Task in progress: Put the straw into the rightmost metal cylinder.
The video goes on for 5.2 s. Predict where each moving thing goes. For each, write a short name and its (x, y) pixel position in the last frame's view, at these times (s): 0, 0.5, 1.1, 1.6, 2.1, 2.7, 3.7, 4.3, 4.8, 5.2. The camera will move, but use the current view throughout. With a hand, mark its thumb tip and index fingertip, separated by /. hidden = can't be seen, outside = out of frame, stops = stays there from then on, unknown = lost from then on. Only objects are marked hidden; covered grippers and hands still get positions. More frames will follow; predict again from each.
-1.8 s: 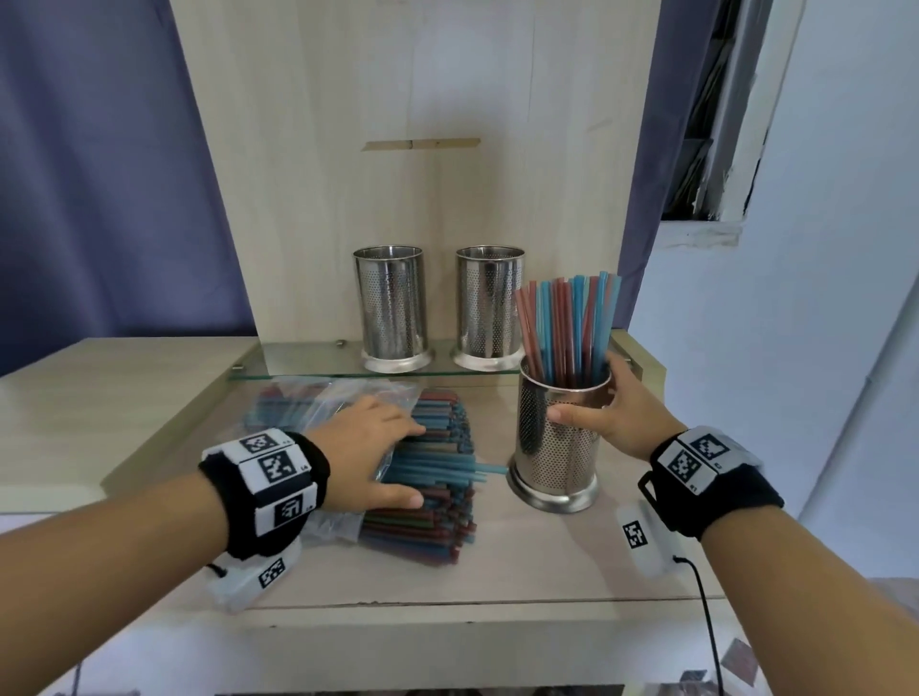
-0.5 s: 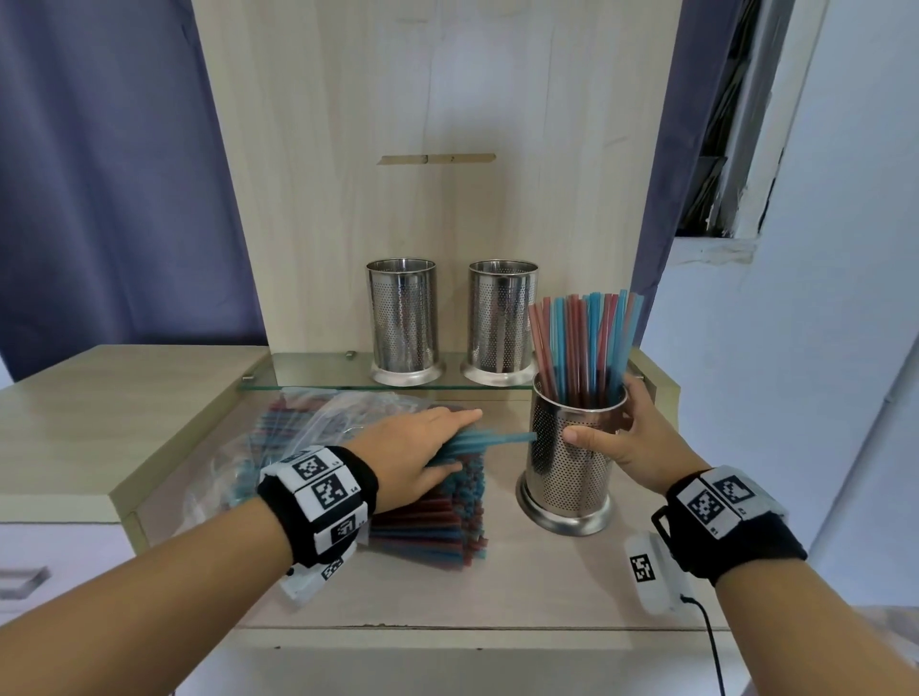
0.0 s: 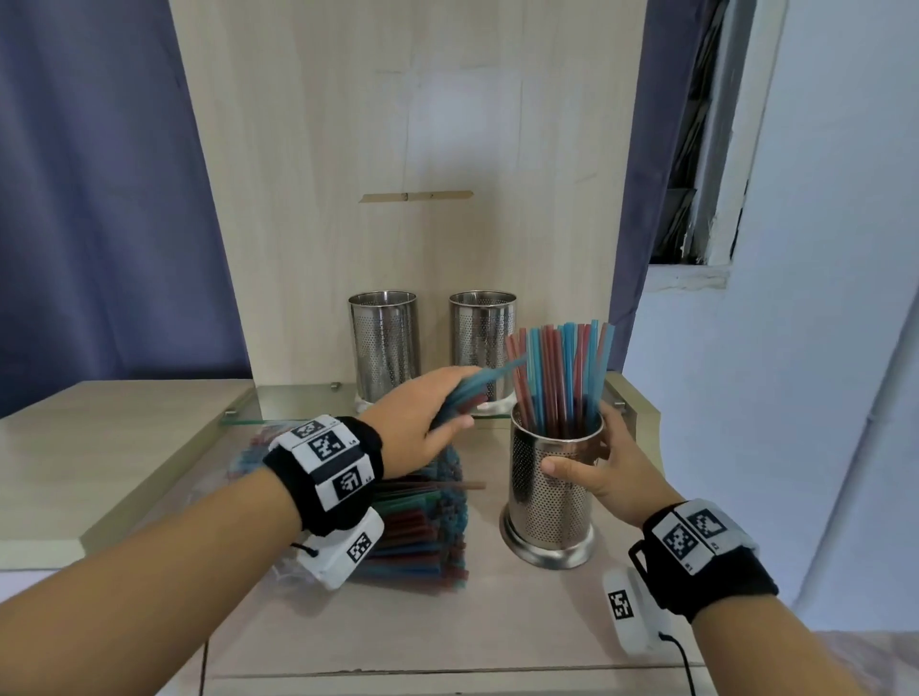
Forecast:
bunch of blue and red straws: (457, 397) (467, 346) (414, 253) (476, 357) (518, 405) (561, 451) (579, 469) (563, 467) (522, 382) (504, 415)
left hand: (476, 413)/(493, 365) (492, 356)/(498, 307) (451, 214)/(444, 164) (496, 267)/(473, 218) (429, 223)/(472, 198) (417, 539)/(422, 474) (456, 459)/(490, 401) (462, 320)/(455, 249) (468, 272)/(446, 223) (483, 303)/(467, 281)
right hand: (544, 468)/(571, 397) (542, 469)/(569, 398) (515, 411)/(575, 319) (461, 414)/(489, 309) (485, 435)/(492, 404) (524, 459)/(526, 448) (542, 480)/(542, 458) (523, 470)/(529, 453) (475, 407)/(477, 369) (467, 440)/(486, 395)

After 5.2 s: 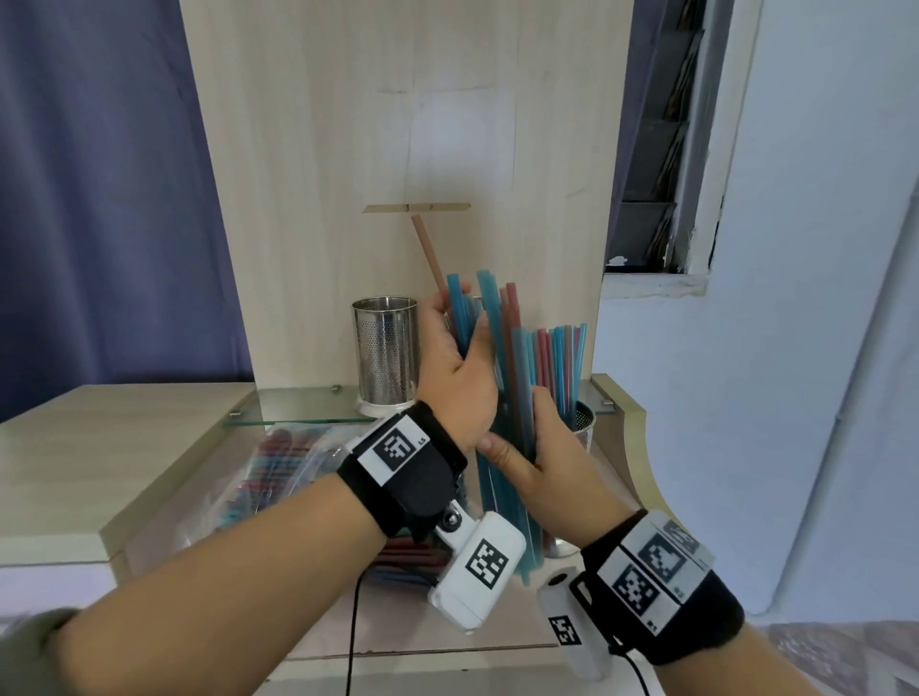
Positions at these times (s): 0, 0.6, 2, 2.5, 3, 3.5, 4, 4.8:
bunch of blue and red straws: (508, 409) (544, 452) (539, 466) (537, 478) (691, 284) (593, 325) (554, 351) (564, 373)
left hand: (489, 308)/(474, 287) (510, 312)/(467, 261) (570, 403)/(565, 340) (574, 420)/(579, 362) (566, 439)/(495, 348) (574, 446)/(535, 370) (569, 449)/(522, 365) (578, 449)/(514, 350)
right hand: (476, 431)/(490, 392) (497, 469)/(516, 440) (498, 495)/(511, 471) (498, 483)/(506, 449) (626, 291)/(635, 281) (551, 336)/(560, 327) (532, 355)/(579, 327) (543, 351)/(562, 348)

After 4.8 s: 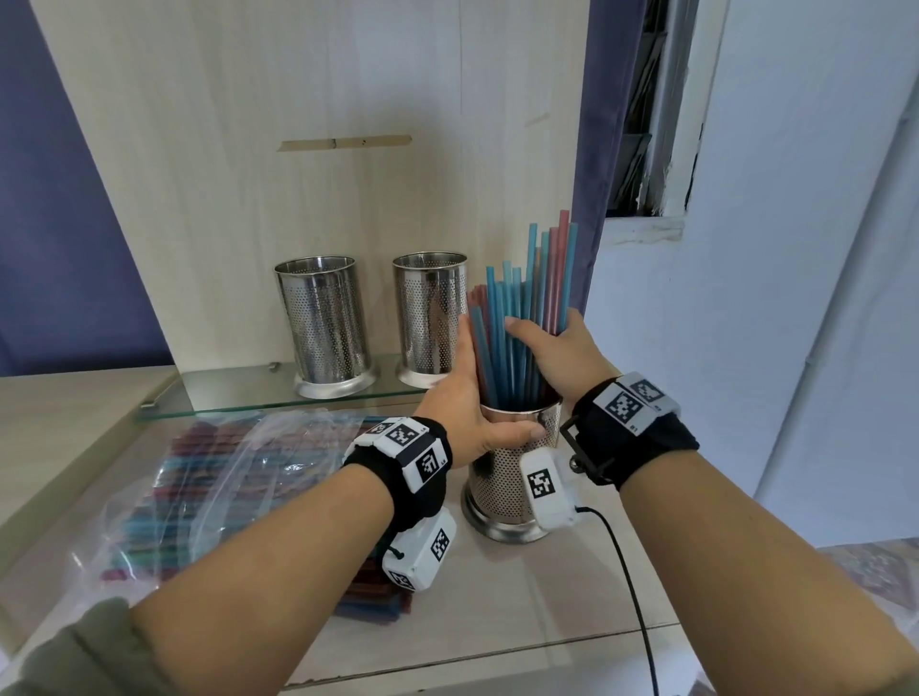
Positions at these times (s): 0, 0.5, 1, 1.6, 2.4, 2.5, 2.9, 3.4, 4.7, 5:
bunch of blue, red and green straws: hidden hidden hidden hidden (401, 464) (404, 456) (409, 414) (341, 280) (533, 418) (512, 437)
left hand: (546, 427)/(469, 313) (532, 387)/(494, 305) (433, 366)/(403, 318) (365, 542)/(375, 446) (403, 474)/(418, 402) (410, 473)/(425, 398) (419, 431)/(441, 363) (376, 249)/(350, 177) (363, 505)/(374, 446) (370, 506)/(383, 451)
right hand: (502, 313)/(526, 308) (510, 375)/(513, 355) (500, 446)/(539, 360) (504, 450)/(541, 364) (503, 453)/(539, 362) (503, 450)/(540, 362) (503, 454)/(537, 363) (500, 458)/(541, 359) (496, 426)/(509, 393) (477, 450)/(486, 418)

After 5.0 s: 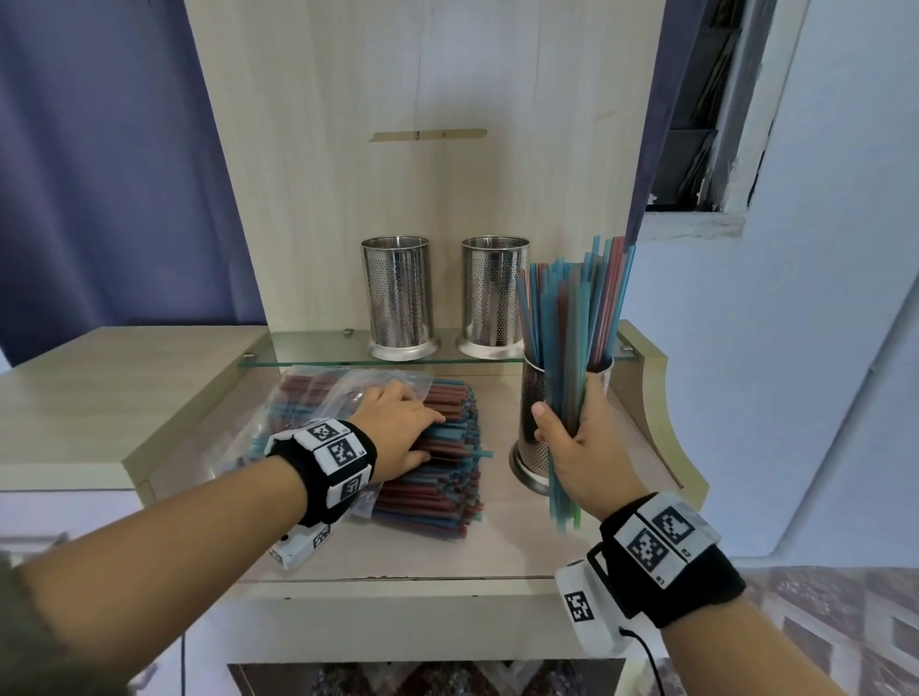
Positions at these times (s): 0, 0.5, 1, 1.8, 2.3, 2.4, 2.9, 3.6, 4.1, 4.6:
bunch of blue, red and green straws: (566, 395) (563, 405) (568, 381) (534, 360) (539, 373) (538, 384) (567, 400) (676, 194) (621, 266) (596, 291)
left hand: (434, 450)/(446, 406) (456, 385)/(477, 341) (499, 301)/(498, 221) (566, 301)/(547, 287) (563, 262)/(570, 208) (554, 275)/(569, 266) (595, 293)/(624, 259) (590, 398)/(531, 285) (589, 402)/(555, 337) (585, 403)/(558, 339)
right hand: (534, 403)/(543, 377) (530, 409)/(543, 375) (531, 390)/(547, 360) (490, 393)/(528, 352) (512, 417)/(564, 320) (506, 418)/(553, 328) (517, 414)/(553, 355) (618, 195)/(652, 170) (575, 273)/(598, 250) (560, 311)/(625, 248)

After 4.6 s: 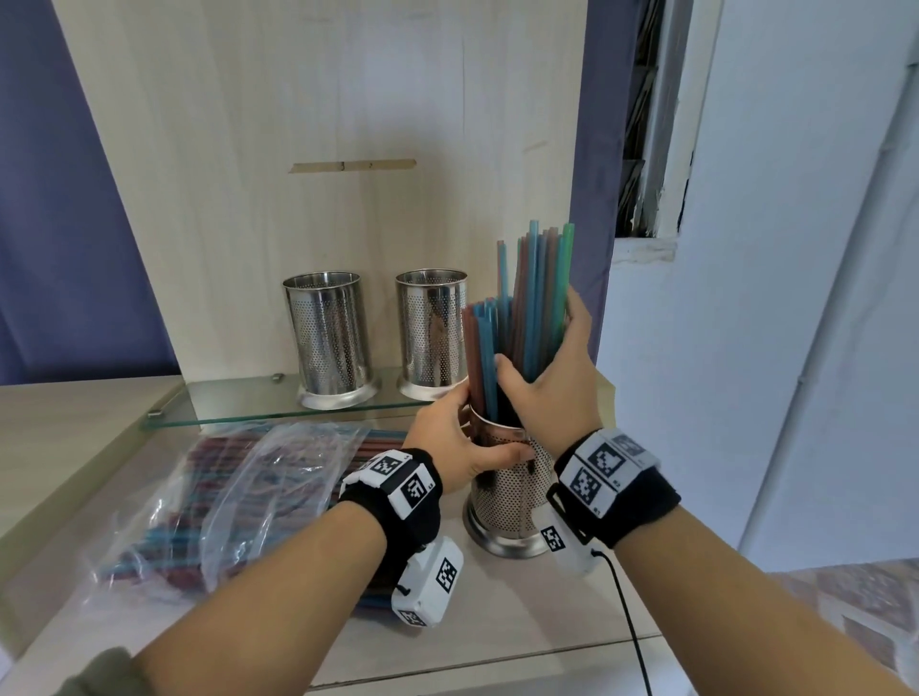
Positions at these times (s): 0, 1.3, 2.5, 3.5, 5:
bunch of blue, red and green straws: (534, 330) (527, 379) (527, 379) (527, 379) hidden
bunch of red and blue straws: hidden hidden hidden (390, 453) (434, 388)
left hand: (531, 451)/(501, 379) (536, 451)/(497, 383) (370, 512)/(378, 457) (397, 453)/(394, 428) (450, 331)/(463, 318)
right hand: (499, 353)/(561, 284) (524, 326)/(505, 283) (491, 458)/(533, 389) (493, 460)/(536, 383) (420, 459)/(476, 340)

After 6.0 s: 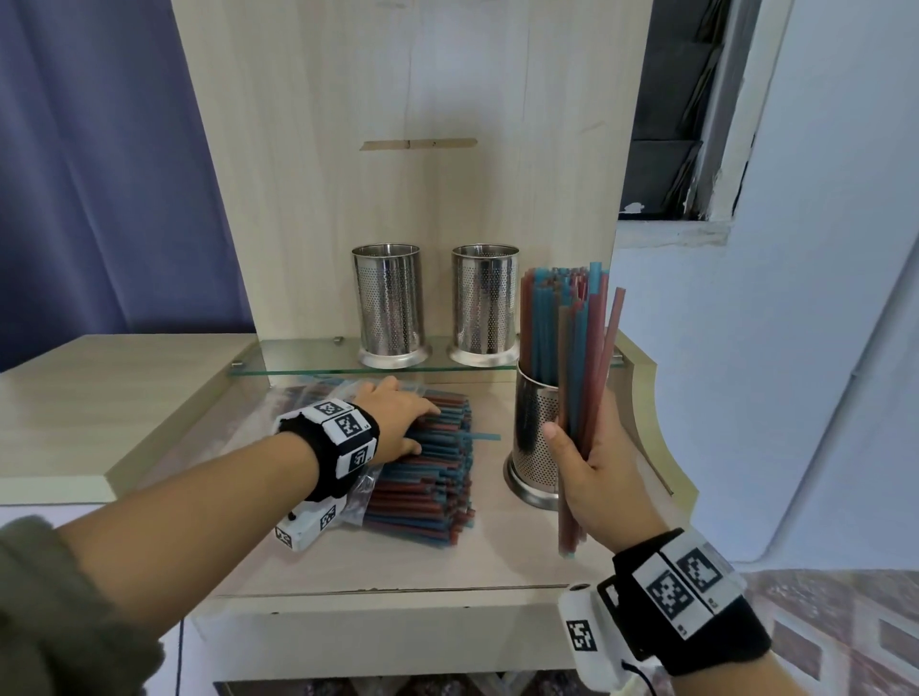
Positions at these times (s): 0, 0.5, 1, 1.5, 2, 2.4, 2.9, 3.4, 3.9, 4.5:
bunch of red and blue straws: (580, 409) (573, 424) (563, 390) (521, 363) (513, 361) (516, 371) (534, 399) (715, 268) (674, 233) (611, 267)
left hand: (428, 442)/(442, 405) (453, 407)/(478, 367) (506, 300)/(512, 241) (503, 243)/(484, 241) (493, 251)/(510, 271) (560, 307)/(535, 262) (570, 266)/(569, 213) (566, 386)/(506, 290) (584, 416)/(523, 321) (585, 420)/(530, 326)
right hand: (547, 424)/(561, 372) (538, 435)/(551, 387) (519, 395)/(554, 339) (469, 392)/(513, 322) (486, 394)/(525, 311) (482, 402)/(528, 319) (499, 416)/(537, 336) (650, 269)/(690, 248) (623, 235)/(653, 216) (564, 293)/(602, 260)

